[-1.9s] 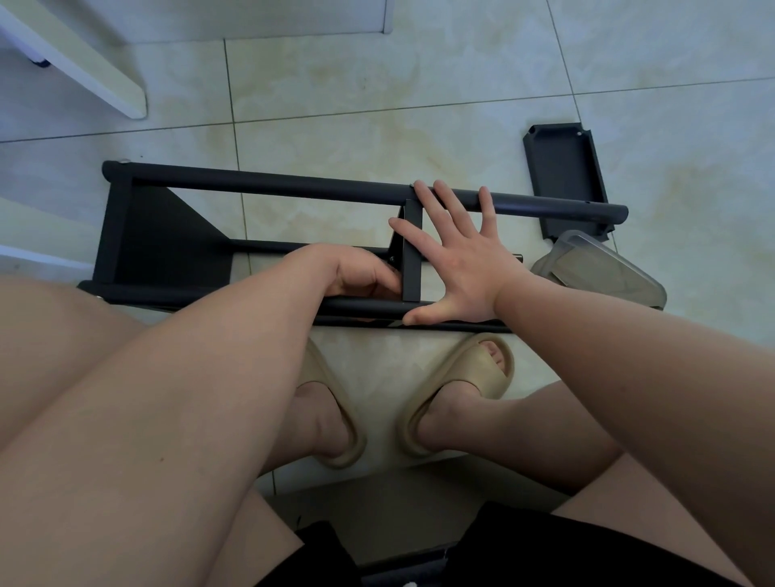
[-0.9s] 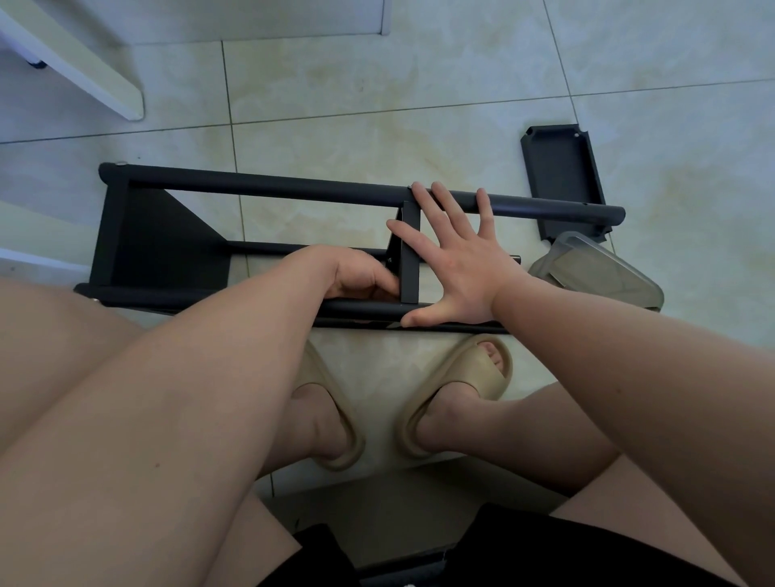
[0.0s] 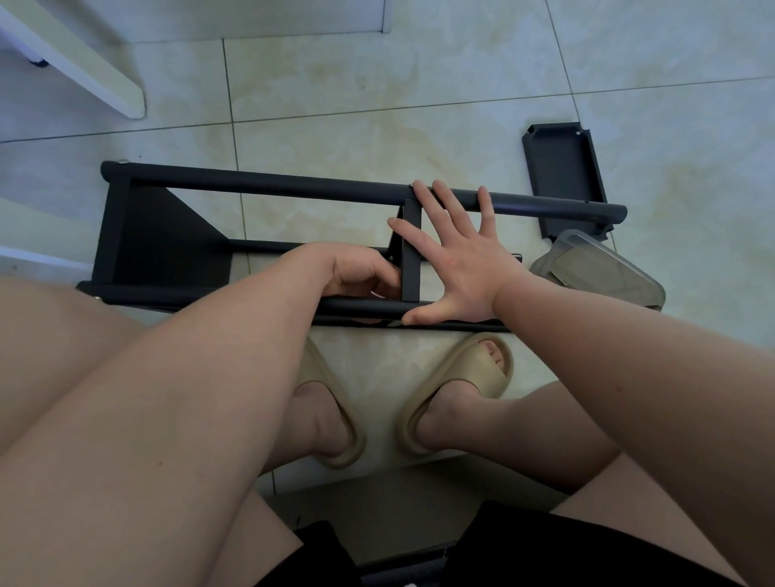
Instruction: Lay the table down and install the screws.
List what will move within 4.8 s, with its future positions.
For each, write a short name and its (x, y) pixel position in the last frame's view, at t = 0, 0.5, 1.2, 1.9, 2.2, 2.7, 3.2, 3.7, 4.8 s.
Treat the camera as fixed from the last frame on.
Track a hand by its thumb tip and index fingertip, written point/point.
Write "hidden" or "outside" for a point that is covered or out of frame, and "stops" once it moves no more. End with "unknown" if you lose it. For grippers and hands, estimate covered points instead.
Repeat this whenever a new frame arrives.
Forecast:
black metal side table frame: (411, 255) (410, 255) (411, 255) (410, 255) (410, 254) (410, 255) (405, 250) (405, 254) (396, 180)
left hand: (399, 297)/(412, 303) (400, 303)/(416, 304) (404, 297)/(404, 304) (402, 300)/(406, 310) (404, 303)/(414, 308) (392, 300)/(410, 304) (374, 272)/(372, 276) (353, 330)/(340, 298) (338, 83)/(341, 80)
right hand: (397, 315)/(395, 216) (398, 316)/(395, 214) (397, 315)/(395, 215) (397, 315)/(395, 216) (397, 316)/(395, 214) (397, 315)/(395, 216) (396, 318)/(394, 214) (437, 342)/(431, 272) (409, 123)/(410, 57)

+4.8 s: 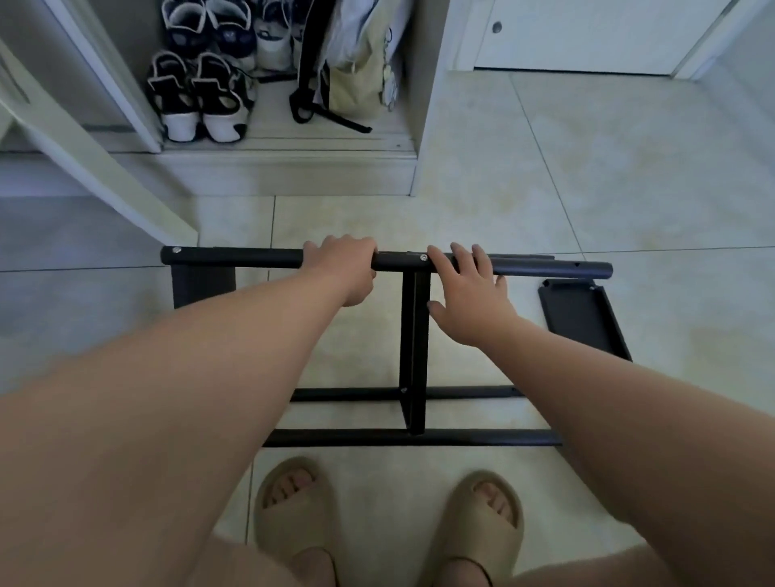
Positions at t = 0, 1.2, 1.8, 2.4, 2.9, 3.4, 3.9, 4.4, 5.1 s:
black metal side table frame: (415, 339) (398, 347) (399, 313) (399, 313) (399, 313) (399, 313) (399, 313) (393, 320) (381, 278)
silver screw: hidden hidden hidden (576, 439) (582, 446) (609, 425) (533, 405) (446, 381) (405, 355)
left hand: (368, 263)/(371, 258) (451, 302)/(454, 266) (570, 437)/(589, 417) (552, 437)/(568, 445) (550, 439)/(570, 447) (547, 411)/(563, 418) (438, 352)/(439, 340) (406, 417)/(392, 390) (389, 360)/(398, 346)
right hand: (432, 299)/(434, 245) (505, 339)/(508, 296) (638, 464)/(635, 442) (583, 443)/(587, 437) (590, 454)/(586, 445) (616, 432)/(612, 430) (561, 378)/(557, 369) (465, 391)/(456, 389) (419, 368)/(413, 366)

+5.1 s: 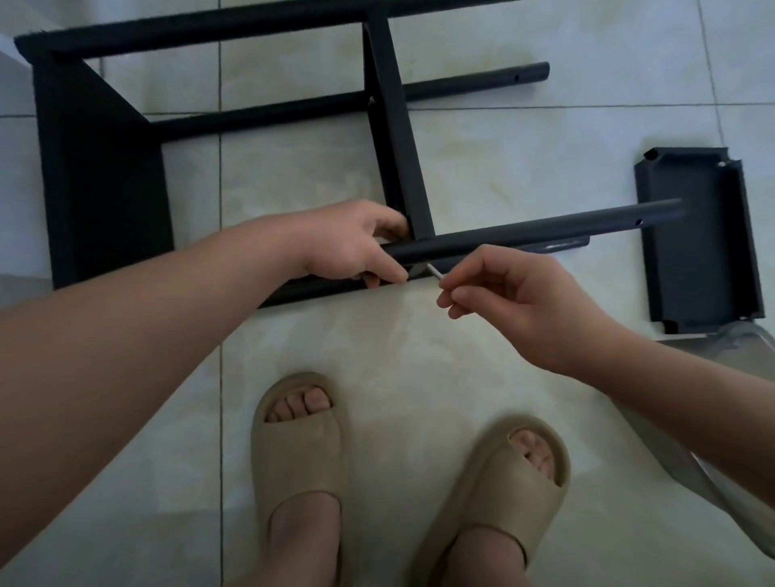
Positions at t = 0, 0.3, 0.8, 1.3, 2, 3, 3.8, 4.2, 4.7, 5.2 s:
black metal side table frame: (395, 133) (396, 136) (396, 135) (394, 135) (394, 136) (392, 135) (390, 137) (390, 138) (397, 151) (396, 138)
silver screw: (435, 271) (429, 270) (431, 268) (425, 268) (423, 261) (421, 259) hidden hidden hidden hidden
left hand: (406, 277)/(421, 253) (405, 276)/(420, 251) (407, 274)/(413, 251) (407, 276)/(413, 252) (405, 277)/(413, 249) (406, 278)/(413, 252) (411, 215)/(401, 257) (409, 221)/(397, 252) (409, 239)/(389, 267) (601, 304)/(573, 283)
right hand: (458, 293)/(449, 292) (448, 291)/(441, 292) (446, 290)/(439, 288) (441, 292)/(431, 290) (428, 274)/(430, 276) (429, 268)/(431, 271) (421, 261)/(429, 271) (422, 262)/(454, 255) (418, 281)/(457, 279) (654, 402)/(649, 330)

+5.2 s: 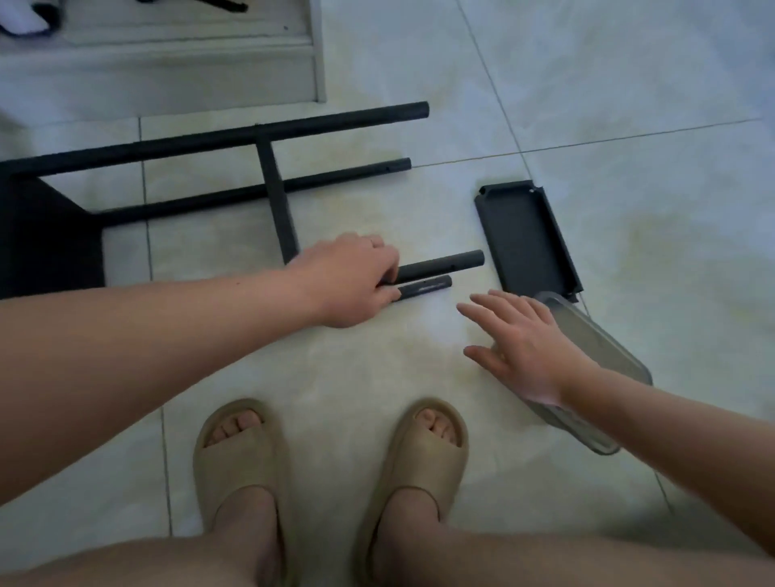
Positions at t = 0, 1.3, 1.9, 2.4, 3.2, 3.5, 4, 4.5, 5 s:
black metal side table frame: (279, 206) (279, 218) (279, 218) (279, 218) (284, 216) (283, 216) (279, 228) (274, 236) (273, 236)
small metal nut: hidden hidden (543, 321) (370, 277) hidden hidden hidden hidden hidden
left hand: (402, 287)/(389, 278) (494, 385)/(502, 386) (486, 320)/(479, 333) (386, 237)/(402, 270) (266, 252)/(280, 261) (282, 274)/(296, 283) (272, 300)/(289, 300) (268, 318)/(279, 314) (269, 317)/(280, 318)
right hand: (466, 348)/(459, 303) (564, 393)/(554, 390) (544, 323)/(543, 323) (401, 261)/(391, 243) (289, 308)/(282, 242) (291, 299)/(277, 240) (278, 320)/(266, 250) (268, 333)/(258, 266) (264, 333)/(263, 260)

